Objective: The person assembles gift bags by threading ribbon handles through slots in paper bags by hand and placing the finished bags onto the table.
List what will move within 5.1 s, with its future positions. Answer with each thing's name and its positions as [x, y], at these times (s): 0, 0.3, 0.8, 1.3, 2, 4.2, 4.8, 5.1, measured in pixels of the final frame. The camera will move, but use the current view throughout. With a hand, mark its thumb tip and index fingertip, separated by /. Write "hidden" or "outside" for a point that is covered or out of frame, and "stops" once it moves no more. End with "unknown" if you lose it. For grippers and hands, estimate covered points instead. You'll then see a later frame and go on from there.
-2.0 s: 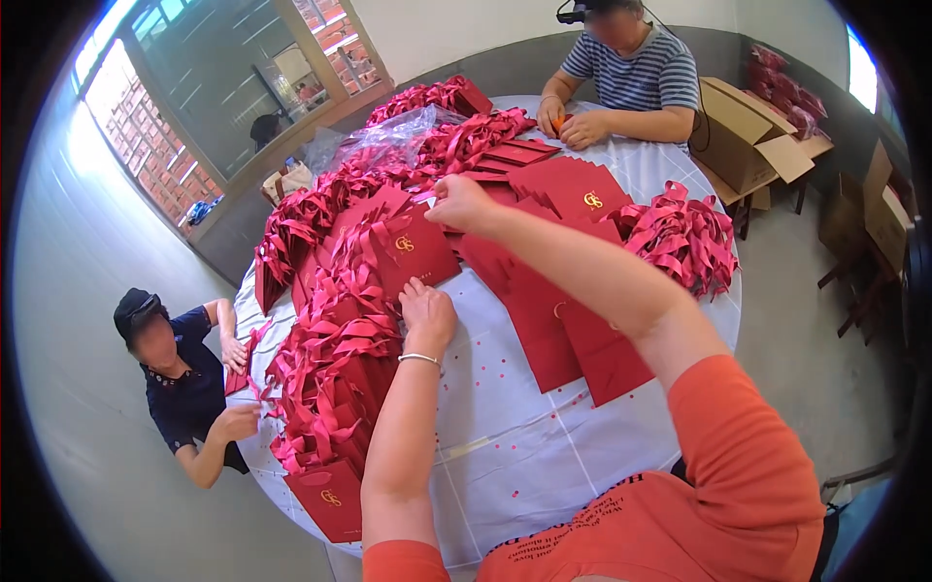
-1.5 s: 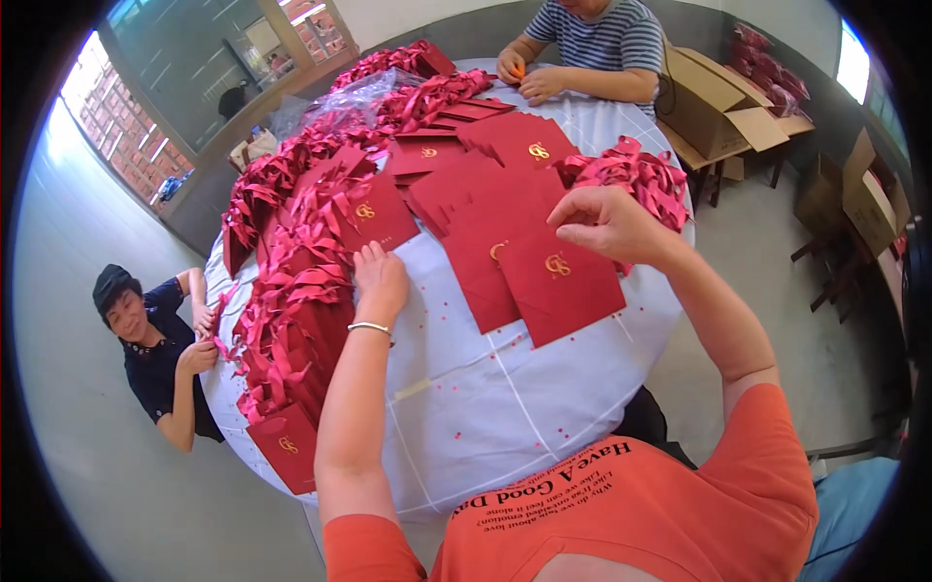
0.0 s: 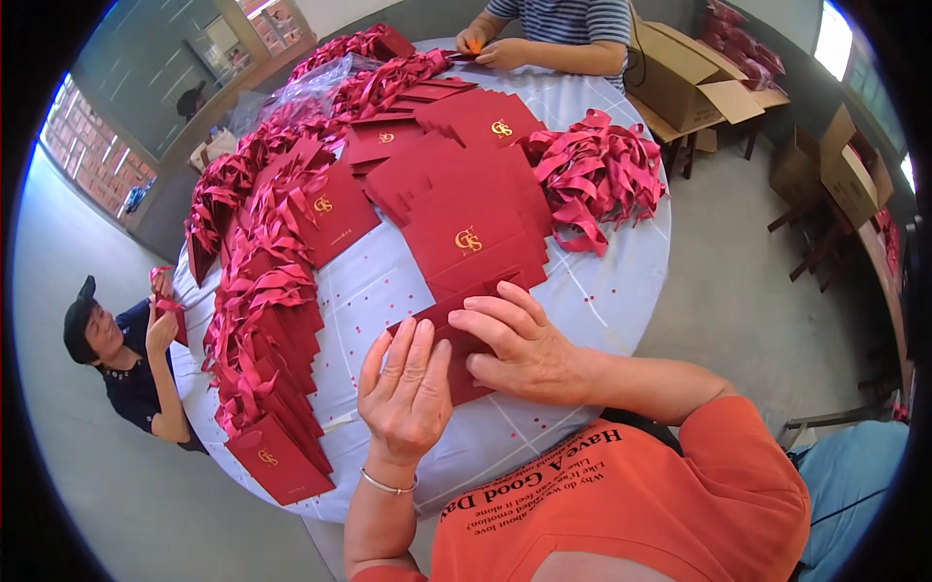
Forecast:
red paper bag with gold logo: [460, 349] [477, 381] [492, 417] [489, 418] [489, 420] stops
pink satin ribbon: hidden hidden hidden [567, 217] [562, 278] [563, 302] [553, 326] [551, 311]
left hand: [432, 362]/[438, 342] [437, 361]/[434, 341] [449, 403]/[441, 395] [456, 391]/[448, 385] [466, 385]/[472, 382] [459, 377]/[470, 371] [464, 380]/[470, 378] [465, 380]/[467, 377]
right hand: [486, 373]/[486, 364] [474, 379]/[458, 361] [549, 257]/[549, 236] [561, 208]/[568, 206] [499, 368]/[495, 353] [498, 382]/[494, 371] [485, 385]/[490, 378] [477, 374]/[481, 367]

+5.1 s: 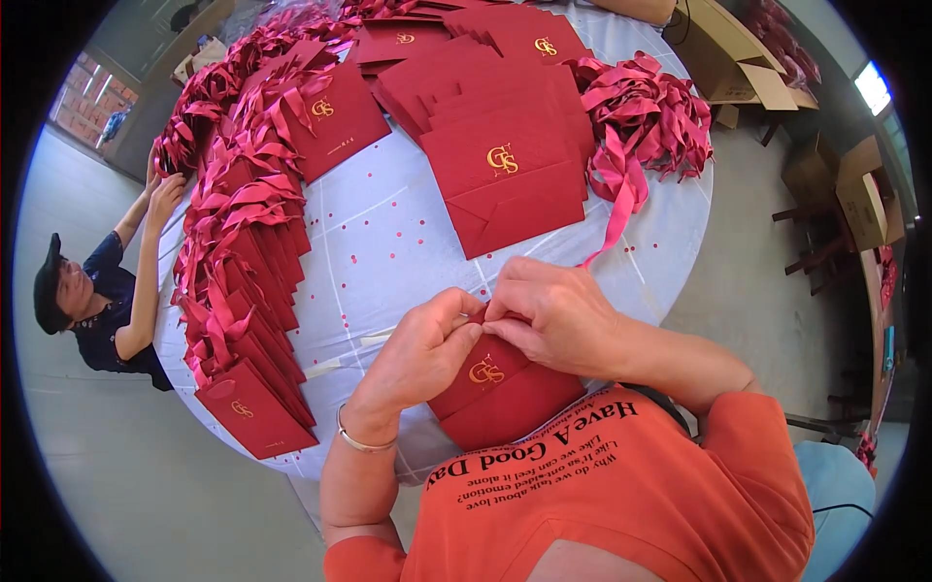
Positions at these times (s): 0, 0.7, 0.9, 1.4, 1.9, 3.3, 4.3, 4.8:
pink satin ribbon: [594, 258] [561, 301] [554, 299] [530, 324] [562, 325] [501, 304] stops
left hand: [482, 326]/[483, 322] [490, 342]/[472, 335] [486, 345]/[470, 338] [478, 330]/[470, 314] [477, 321]/[473, 314] [430, 347]/[436, 335] [422, 346]/[434, 349] [422, 350]/[438, 349]
right hand: [499, 320]/[505, 313] [496, 336]/[463, 329] [471, 311]/[453, 295] [532, 298]/[513, 282] [643, 346]/[616, 319] [499, 317]/[496, 304] [474, 359]/[465, 357] [471, 357]/[456, 348]

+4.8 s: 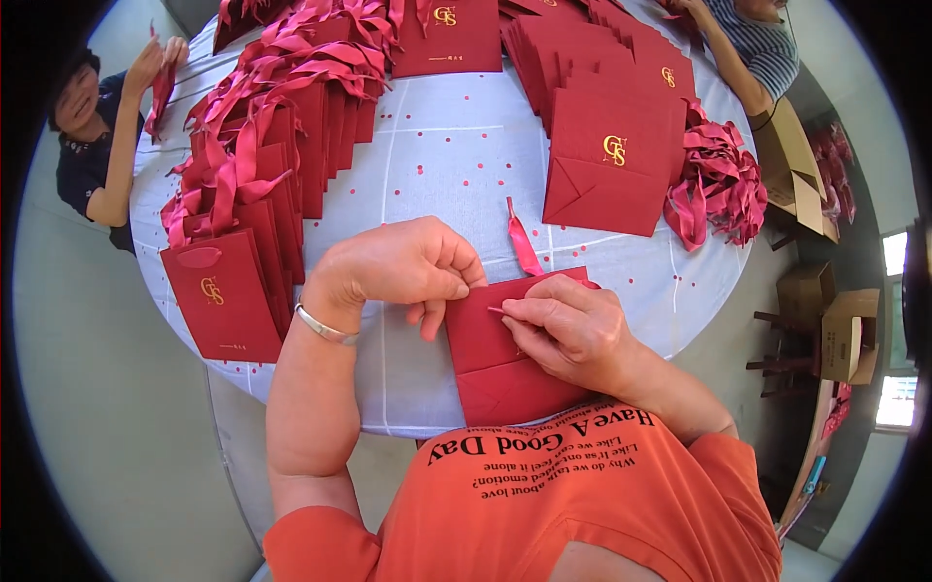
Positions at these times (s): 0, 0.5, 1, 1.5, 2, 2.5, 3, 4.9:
red paper bag with gold logo: [521, 349] [520, 349] [519, 350] [535, 354] [543, 350] [543, 359] [547, 356] [415, 308]
pink satin ribbon: [574, 281] [562, 281] [578, 291] [570, 319] [549, 349] [553, 374] [554, 358] [462, 279]
left hand: [463, 294]/[475, 300] [469, 299]/[477, 303] [467, 296]/[477, 306] [479, 321]/[478, 301] [479, 328]/[466, 302] [482, 333]/[468, 307] [487, 328]/[467, 316] [423, 265]/[428, 226]
right hand: [514, 320]/[511, 304] [509, 319]/[520, 319] [501, 311]/[508, 313] [531, 264]/[522, 258] [496, 305]/[466, 285] [504, 310]/[468, 284] [509, 327]/[467, 296] [541, 280]/[544, 261]

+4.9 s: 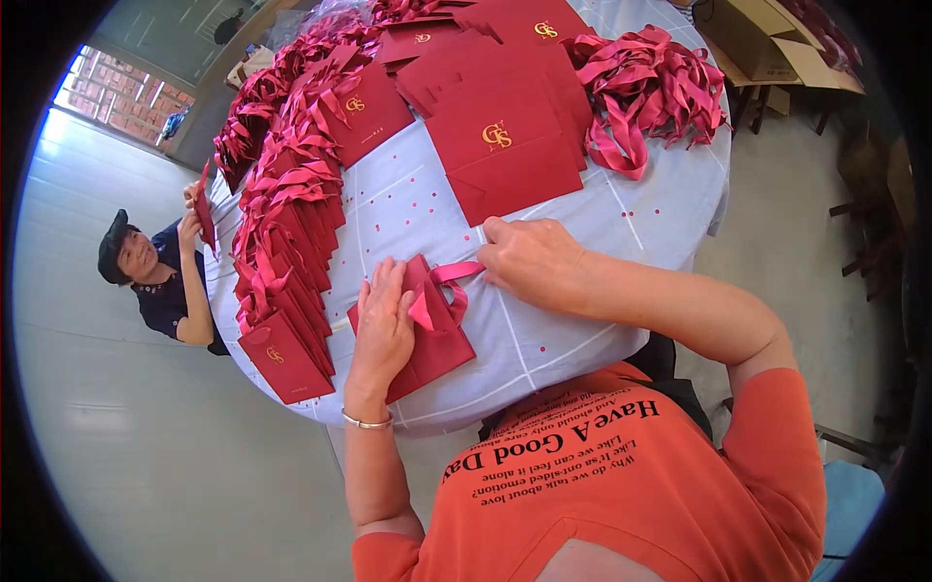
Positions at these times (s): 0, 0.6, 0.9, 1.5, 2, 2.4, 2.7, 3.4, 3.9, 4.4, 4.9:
pink satin ribbon: [440, 295] [432, 308] [436, 308] [447, 306] [452, 307] [452, 306] [453, 309] [457, 317] [458, 320] [450, 311] [451, 310]
left hand: [406, 296]/[401, 265] [416, 300]/[408, 262] [426, 305]/[410, 263] stops
right hand: [498, 272]/[494, 256] [468, 306]/[465, 296] [490, 313]/[505, 297] [493, 254]/[493, 241] [515, 213]/[505, 206] [525, 240]/[519, 229] [465, 288]/[452, 271] [459, 320]/[437, 319] [455, 318]/[447, 313] [474, 269]/[475, 258] [491, 269]/[494, 251]

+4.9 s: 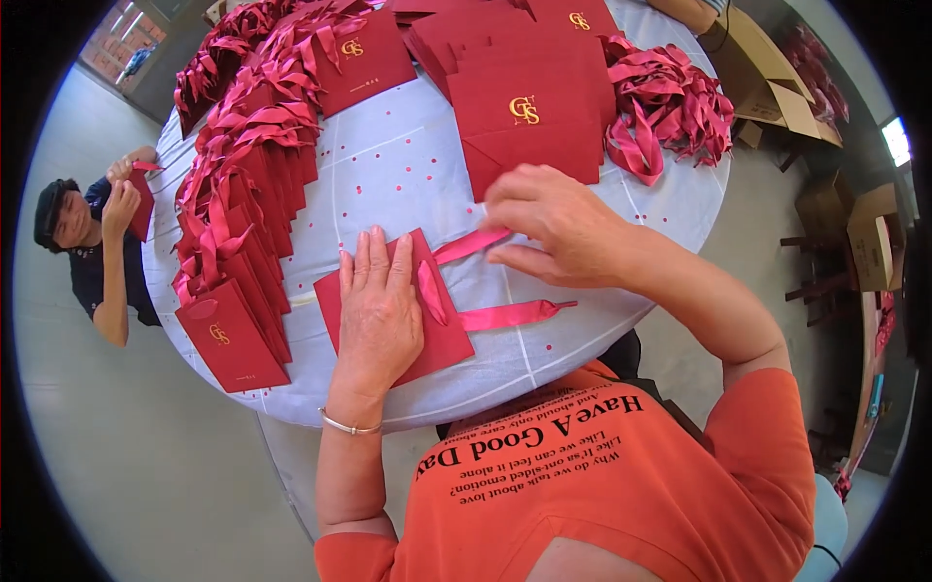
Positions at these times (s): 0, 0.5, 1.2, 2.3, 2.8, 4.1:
red paper bag with gold logo: [395, 308] [396, 308] [395, 309] [299, 237] [367, 249] [468, 312]
pink satin ribbon: [435, 292] [435, 293] [438, 290] [286, 211] [295, 162] [446, 200]
left hand: [407, 288]/[404, 238] [406, 287]/[402, 238] [406, 288]/[402, 236] [306, 266]/[315, 237] [263, 269]/[285, 239] [454, 270]/[443, 245]
right hand: [498, 252]/[505, 233] [542, 277]/[549, 265] [555, 206]/[546, 192] [361, 187]/[332, 160] [421, 209]/[417, 214] [536, 222]/[503, 205]

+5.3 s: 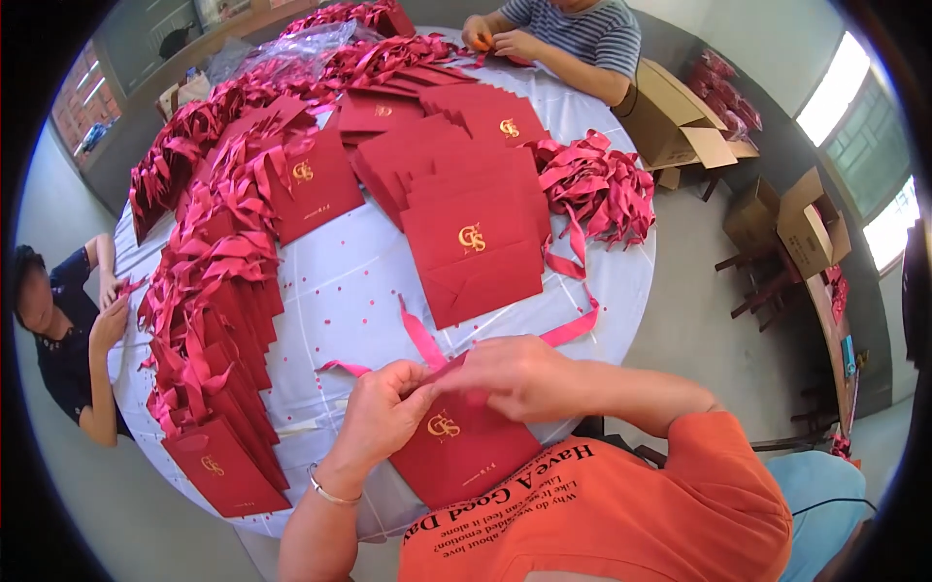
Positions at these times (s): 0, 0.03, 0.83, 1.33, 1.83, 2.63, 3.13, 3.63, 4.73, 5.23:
pink satin ribbon: [421, 338] [422, 339] [421, 339] [420, 340] [420, 341] [419, 340] [420, 340] [426, 343] [438, 364] [433, 353]
pink satin ribbon: [568, 330] [570, 329] [576, 323] [580, 326] [569, 333] [554, 337] [547, 344] [492, 387] [489, 387] [493, 397]
left hand: [438, 387]/[432, 384] [438, 387]/[432, 384] [429, 391]/[444, 386] [430, 398]/[449, 384] [430, 398]/[449, 383] [434, 393]/[450, 380] [437, 396]/[454, 383] [451, 394]/[432, 395] [447, 401]/[424, 400] [454, 398]/[434, 399]
right hand: [484, 394]/[445, 381] [488, 392]/[446, 377] [484, 407]/[478, 388] [490, 396]/[487, 388] [480, 396]/[477, 388] [470, 394]/[456, 385] [450, 391]/[454, 385] [458, 355]/[450, 353] [418, 350]/[411, 334] [411, 292]/[406, 286]

